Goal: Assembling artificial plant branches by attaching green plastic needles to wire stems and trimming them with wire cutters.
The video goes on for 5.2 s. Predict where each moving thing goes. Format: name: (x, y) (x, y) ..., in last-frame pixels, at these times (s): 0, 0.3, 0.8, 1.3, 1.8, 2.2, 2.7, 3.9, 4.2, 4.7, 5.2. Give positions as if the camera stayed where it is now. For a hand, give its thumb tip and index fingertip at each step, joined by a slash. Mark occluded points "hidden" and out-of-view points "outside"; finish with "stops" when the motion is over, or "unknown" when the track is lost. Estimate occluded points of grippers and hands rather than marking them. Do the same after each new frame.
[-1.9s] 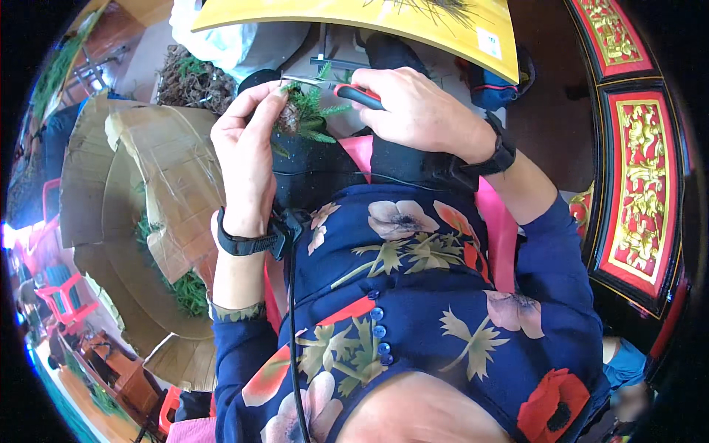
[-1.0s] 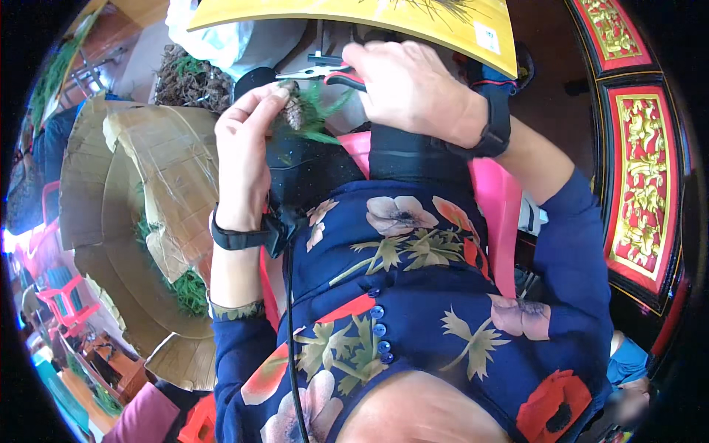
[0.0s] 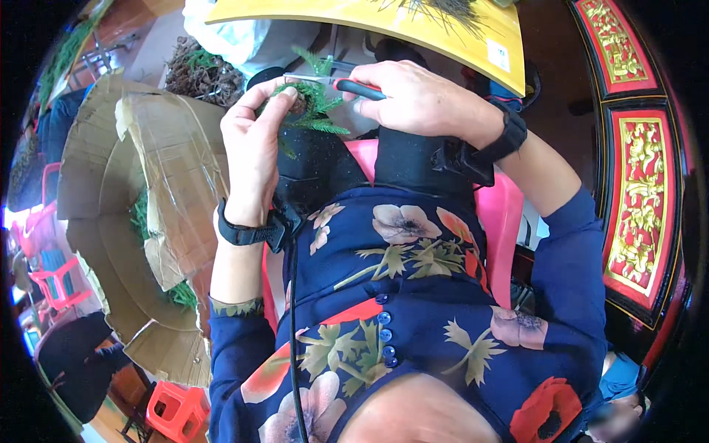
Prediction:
red and black pliers: (337, 83) (340, 86) (343, 92) (350, 98) (350, 88) (354, 92) (360, 86) (506, 31) (495, 19) (508, 33) (508, 33)
green sprig with attached pine cone: (308, 104) (313, 106) (326, 113) (334, 153) (330, 155) (336, 141) (367, 109) hidden hidden hidden hidden
left hand: (289, 92)/(295, 81) (297, 94)/(302, 85) (306, 100)/(313, 91) (316, 121)/(328, 110) (303, 117)/(322, 108) (310, 103)/(328, 99) (372, 96)/(368, 60) (353, 76)/(354, 69) (383, 49)/(377, 44) outside outside
right hand: (367, 105)/(362, 94) (371, 109)/(361, 101) (375, 113)/(380, 110) (386, 118)/(377, 102) (384, 117)/(365, 101) (394, 105)/(377, 90) (445, 86)/(437, 72) (515, 28)/(531, 31) (513, 17)/(525, 14) outside outside

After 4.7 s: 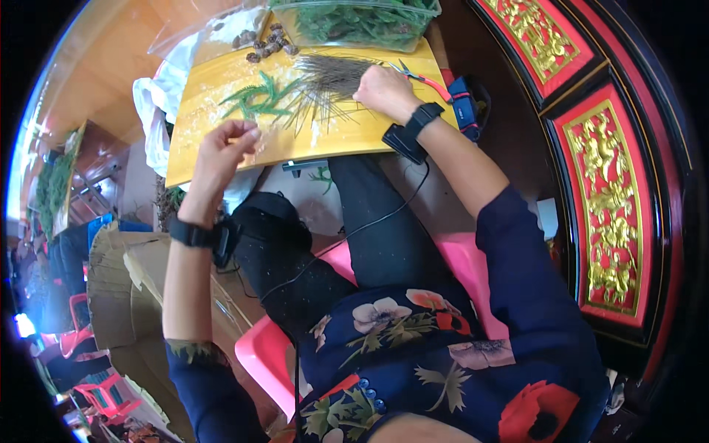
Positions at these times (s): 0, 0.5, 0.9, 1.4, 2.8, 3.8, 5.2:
small brown pine cone: hidden hidden (292, 36) (294, 61) (271, 299) (276, 309) (286, 315)
thin dark wire: hidden hidden hidden (328, 72) (289, 308) (289, 321) (270, 321)
left hand: (257, 133)/(258, 127) (299, 43)/(295, 34) (293, 43)/(290, 35) (281, 68)/(284, 61) (273, 312)/(253, 287) (261, 314)/(256, 299) (263, 322)/(270, 305)
right hand: (360, 92)/(369, 91) (375, 58)/(377, 60) (369, 49)/(371, 47) (340, 67)/(341, 61) (307, 305)/(304, 305) (303, 318)/(306, 321) (313, 308)/(314, 305)

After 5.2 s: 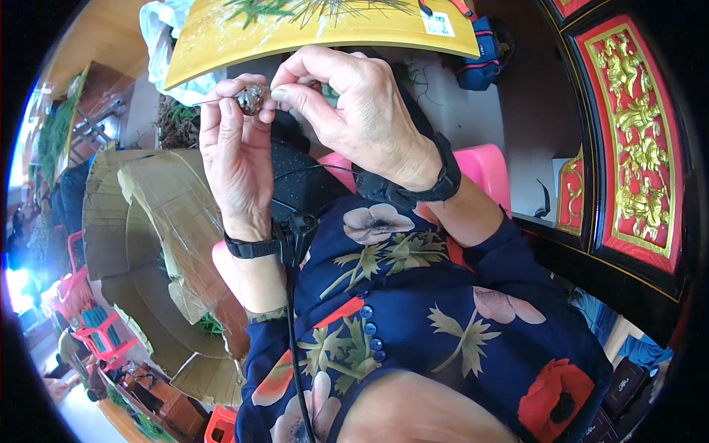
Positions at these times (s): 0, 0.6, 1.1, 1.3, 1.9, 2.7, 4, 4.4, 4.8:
small brown pine cone: (250, 100) (256, 106) (269, 112) (275, 116) (240, 146) (231, 156) (249, 151) (242, 159) (245, 156)
thin dark wire: (227, 100) (237, 104) (279, 100) (245, 106) (226, 127) (228, 145) (249, 141) (262, 140) (273, 142)
left hand: (219, 102)/(233, 83) (227, 109)/(241, 89) (235, 117)/(254, 99) (244, 113)/(260, 101) (223, 142)/(227, 128) (218, 149)/(238, 152) (236, 148)/(250, 149) (254, 144)/(262, 147) (262, 144)/(259, 146)
right hand: (287, 89)/(289, 83) (297, 84)/(295, 77) (307, 80)/(303, 80) (311, 80)/(306, 79) (254, 126)/(242, 112) (233, 137)/(232, 131) (258, 140)/(255, 135) (266, 135)/(268, 130) (279, 132)/(280, 134)

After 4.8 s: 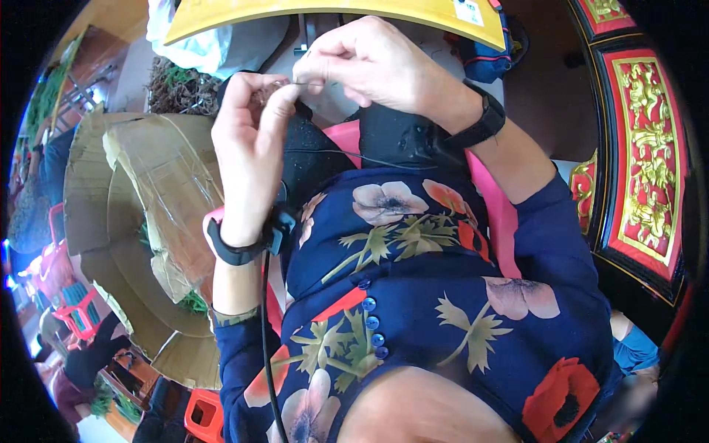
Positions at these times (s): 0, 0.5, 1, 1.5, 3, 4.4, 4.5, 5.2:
green plastic pine sprig: outside outside outside outside (260, 63) (276, 87) (281, 73) (274, 49)
small brown pine cone: (264, 96) (282, 61) (322, 23) outside (310, 12) (312, 63) (317, 46) outside
thin dark wire: (302, 84) (327, 36) outside outside hidden hidden hidden hidden
left hand: (290, 83)/(284, 87) (257, 49)/(286, 67) (302, 6)/(320, 24) outside (211, 10)/(239, 9) (232, 48)/(244, 26) (243, 49)/(251, 30) (231, 53)/(229, 40)
right hand: (314, 73)/(310, 77) (315, 28)/(302, 18) (358, 14)/(351, 3) outside outside (336, 37)/(320, 51) (345, 21)/(329, 31) outside

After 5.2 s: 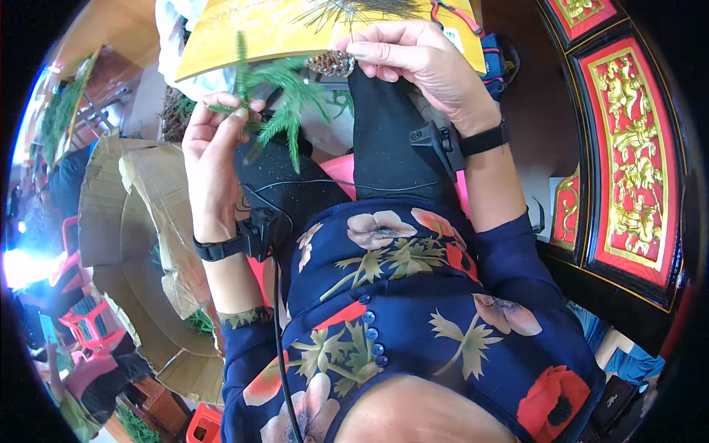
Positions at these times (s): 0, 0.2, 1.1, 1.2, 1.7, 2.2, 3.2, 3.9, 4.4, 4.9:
green plastic pine sprig: (274, 97) (279, 115) (290, 88) (288, 86) (272, 91) (258, 82) (242, 106) (242, 134) (241, 134) (247, 132)
small brown pine cone: (331, 64) (302, 122) (288, 162) (291, 158) (303, 104) (317, 68) (247, 128) (256, 153) (264, 154) (264, 146)
left hand: (239, 112)/(237, 101) (251, 117)/(248, 103) (259, 108)/(267, 101) (251, 105)/(258, 100) (245, 106)/(249, 100) (221, 106)/(232, 94) (241, 123)/(234, 112) (232, 145)/(235, 133) (228, 147)/(231, 134) (239, 149)/(240, 136)
right hand: (357, 51)/(343, 59) (322, 98)/(314, 100) (297, 151)/(299, 146) (300, 145)/(304, 140) (321, 91)/(329, 87) (344, 47)/(351, 45) (257, 110)/(267, 109) (253, 131)/(263, 127) (257, 135)/(266, 129) (259, 130)/(269, 125)

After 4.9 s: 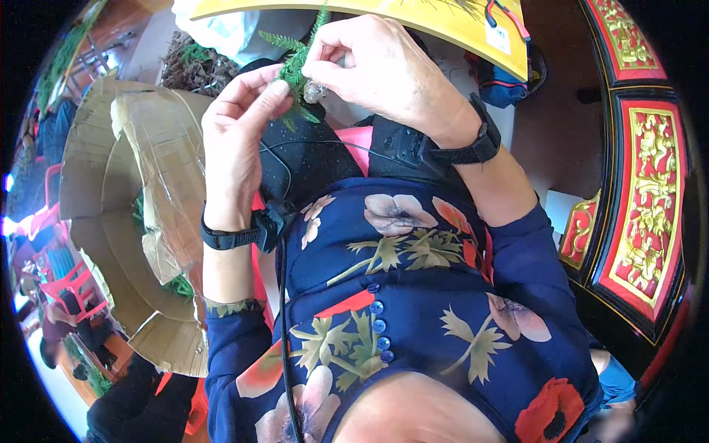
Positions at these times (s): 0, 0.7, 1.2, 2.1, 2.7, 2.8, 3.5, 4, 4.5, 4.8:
green plastic pine sprig: (296, 69) (282, 74) (294, 52) (288, 67) (286, 66) (291, 66) (275, 65) (279, 58) (278, 67) (286, 71)
small brown pine cone: (314, 91) (292, 90) (274, 86) (243, 81) (256, 75) (258, 75) (280, 78) (299, 82) (290, 85) (295, 90)
left hand: (280, 87)/(283, 72) (255, 80)/(272, 64) (271, 84)/(283, 70) (232, 75)/(253, 72) (249, 79)/(270, 72) (250, 80)/(272, 72) (229, 77)/(243, 73) (268, 89)/(262, 77) (245, 89)/(262, 76) (256, 95)/(267, 84)
right hand: (315, 69)/(325, 67) (301, 88)/(304, 71) (304, 98)/(287, 81) (329, 80)/(314, 76) (331, 76)/(312, 72) (343, 66)/(316, 64) (340, 56)/(335, 39) (294, 98)/(302, 57) (297, 98)/(293, 71) (304, 104)/(302, 80)

